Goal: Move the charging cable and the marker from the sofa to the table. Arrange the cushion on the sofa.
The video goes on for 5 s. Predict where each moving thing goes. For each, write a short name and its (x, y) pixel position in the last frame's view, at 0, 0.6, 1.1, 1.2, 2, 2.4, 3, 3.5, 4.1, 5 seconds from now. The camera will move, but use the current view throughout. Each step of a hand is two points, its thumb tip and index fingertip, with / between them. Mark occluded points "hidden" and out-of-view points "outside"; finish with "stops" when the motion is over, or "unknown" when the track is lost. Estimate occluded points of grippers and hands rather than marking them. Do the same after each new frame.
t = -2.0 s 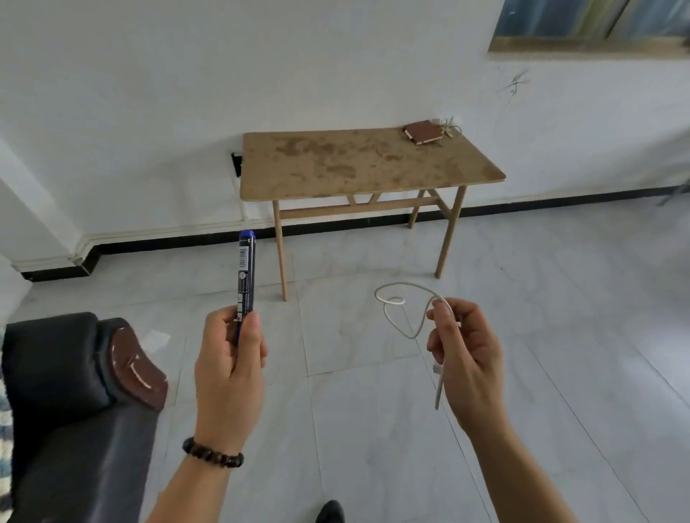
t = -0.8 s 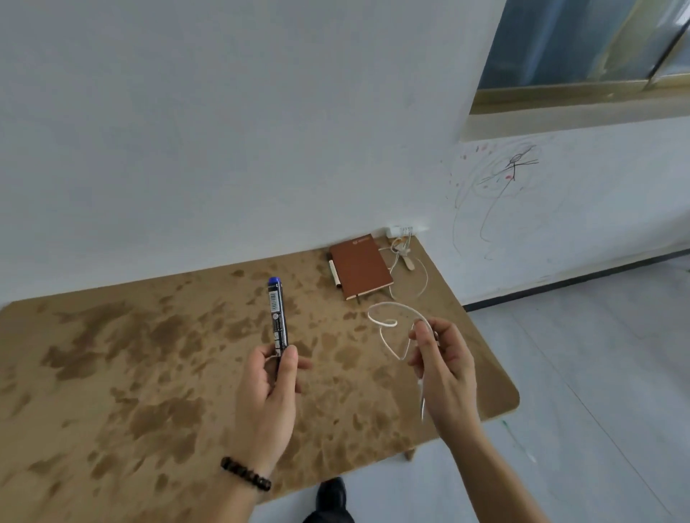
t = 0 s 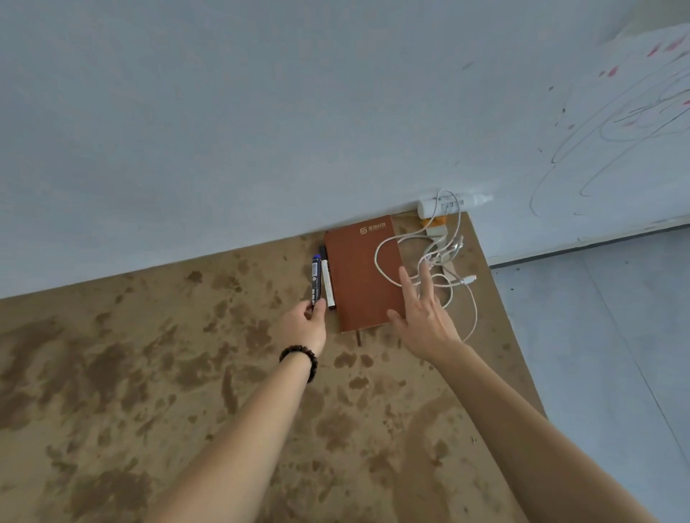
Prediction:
black marker with blue cap: (316, 280) (311, 276) (303, 311) (303, 311) hidden hidden hidden hidden hidden hidden
left hand: (318, 297)/(320, 314) (322, 297)/(304, 281) outside/(210, 483) outside unknown
right hand: (391, 307)/(404, 265) (389, 318)/(393, 275) (425, 469)/(417, 426) outside/(408, 478) outside unknown

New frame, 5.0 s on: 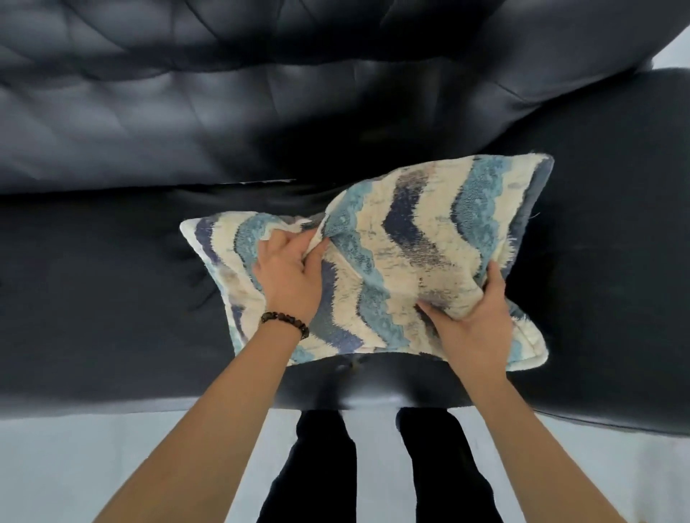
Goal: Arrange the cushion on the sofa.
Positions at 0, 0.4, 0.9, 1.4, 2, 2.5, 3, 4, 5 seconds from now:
blue and cream zigzag cushion: (377, 264) (251, 164) (265, 170) (274, 168) (255, 170) (243, 188) stops
left hand: (323, 239)/(325, 240) (201, 149)/(198, 134) (210, 160)/(184, 109) (211, 177)/(189, 140) (190, 174)/(146, 142) (193, 233)/(177, 210) unknown
right hand: (417, 299)/(490, 257) (329, 223)/(385, 190) (333, 222)/(370, 184) (344, 224)/(386, 195) (332, 212)/(374, 180) (316, 228)/(338, 203) unknown

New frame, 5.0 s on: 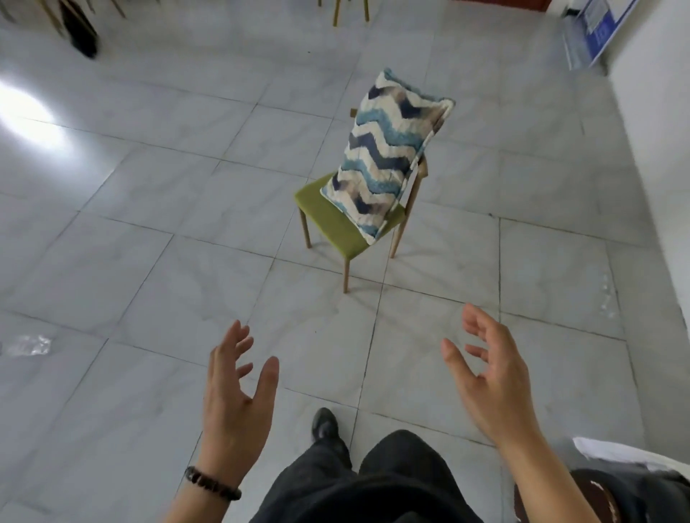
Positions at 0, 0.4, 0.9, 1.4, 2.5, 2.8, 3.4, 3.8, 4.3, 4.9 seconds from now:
blue and cream zigzag cushion: (385, 154) (385, 154) (385, 154) (391, 150) (432, 295) (459, 468) outside outside outside outside
left hand: (270, 362)/(240, 321) (311, 175)/(298, 148) (348, 87)/(341, 78) (383, 99)/(368, 99) (454, 134)/(467, 161) (502, 340)/(527, 347) outside unknown
right hand: (447, 342)/(465, 304) (424, 190)/(442, 175) (420, 102)/(435, 96) (398, 115)/(432, 124) (352, 239)/(370, 299) (364, 463)/(364, 503) outside unknown

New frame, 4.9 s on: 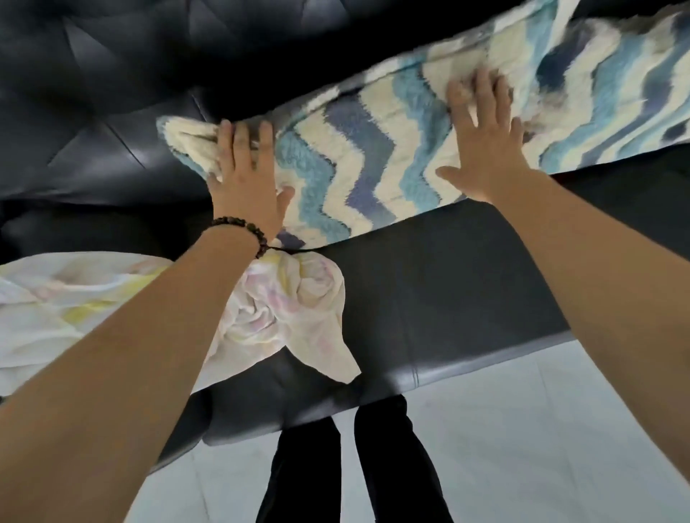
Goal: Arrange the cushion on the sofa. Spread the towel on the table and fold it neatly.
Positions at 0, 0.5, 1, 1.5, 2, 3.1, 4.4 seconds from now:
blue and cream zigzag cushion: (372, 151) (358, 139) (353, 144) (350, 163) stops
white towel with pastel pattern: (253, 313) (253, 313) (253, 313) (253, 313) (127, 354) (243, 425) hidden
left hand: (290, 183)/(260, 126) (269, 138)/(246, 79) (278, 207)/(271, 165) (181, 411)/(153, 375) (176, 387)/(182, 370) (271, 398)/(254, 436) unknown
right hand: (440, 166)/(457, 84) (408, 138)/(435, 59) (379, 203)/(391, 145) (269, 366)/(251, 329) (238, 368)/(221, 332) (473, 363)/(475, 334) unknown

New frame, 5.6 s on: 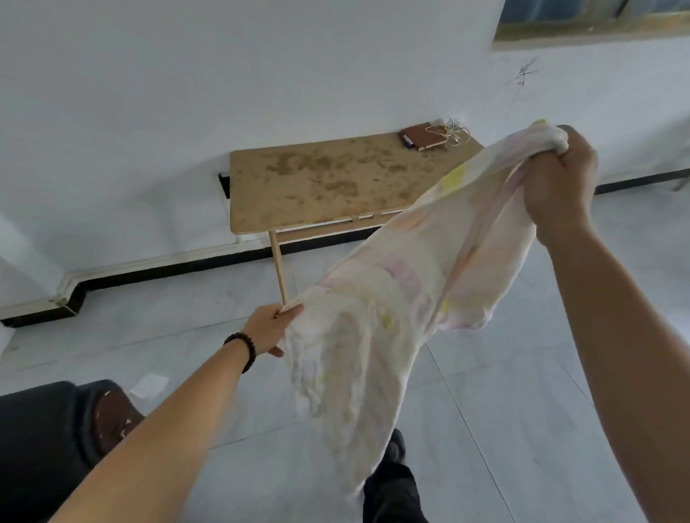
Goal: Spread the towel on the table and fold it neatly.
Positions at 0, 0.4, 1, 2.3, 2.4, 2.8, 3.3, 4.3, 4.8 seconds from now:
white towel with pastel pattern: (404, 280) (377, 164) (310, 62) (327, 166) (327, 164) (324, 180) (321, 183) (310, 174) (295, 173)
left hand: (301, 306)/(292, 327) (240, 141)/(231, 151) outside (260, 138)/(254, 143) (261, 137)/(251, 140) (292, 176)/(276, 173) (294, 186)/(277, 182) (285, 153)/(273, 151) (262, 157)/(258, 156)
right hand: (539, 159)/(523, 154) (467, 93)/(467, 87) (393, 3)/(423, 11) (363, 129)/(372, 133) (360, 132)/(371, 130) (318, 174)/(323, 165) (323, 185)/(329, 173) (317, 147)/(323, 141) (296, 153)/(297, 146)

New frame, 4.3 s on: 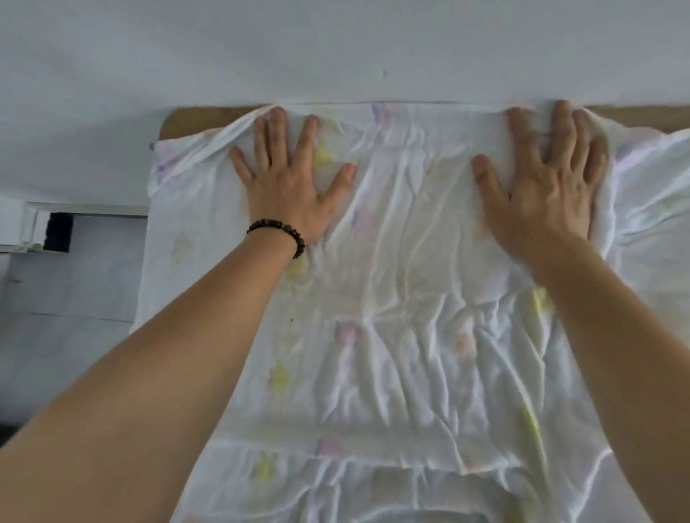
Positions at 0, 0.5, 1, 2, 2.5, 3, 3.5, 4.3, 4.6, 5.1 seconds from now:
white towel with pastel pattern: (410, 313) (350, 336) (321, 367) (351, 339) (341, 330) (350, 371) (402, 409) (433, 444) (479, 426) (662, 467)
left hand: (348, 165)/(311, 121) (246, 211)/(238, 186) (169, 268)/(156, 236) (241, 186)/(222, 139) (243, 183)/(218, 135) (218, 187)/(211, 150) outside/(257, 511) outside outside outside
right hand: (483, 158)/(525, 111) (381, 217)/(395, 170) (255, 299)/(272, 251) (274, 230)/(295, 206) (305, 195)/(357, 145) (327, 321)/(363, 283) outside/(366, 517) outside outside outside

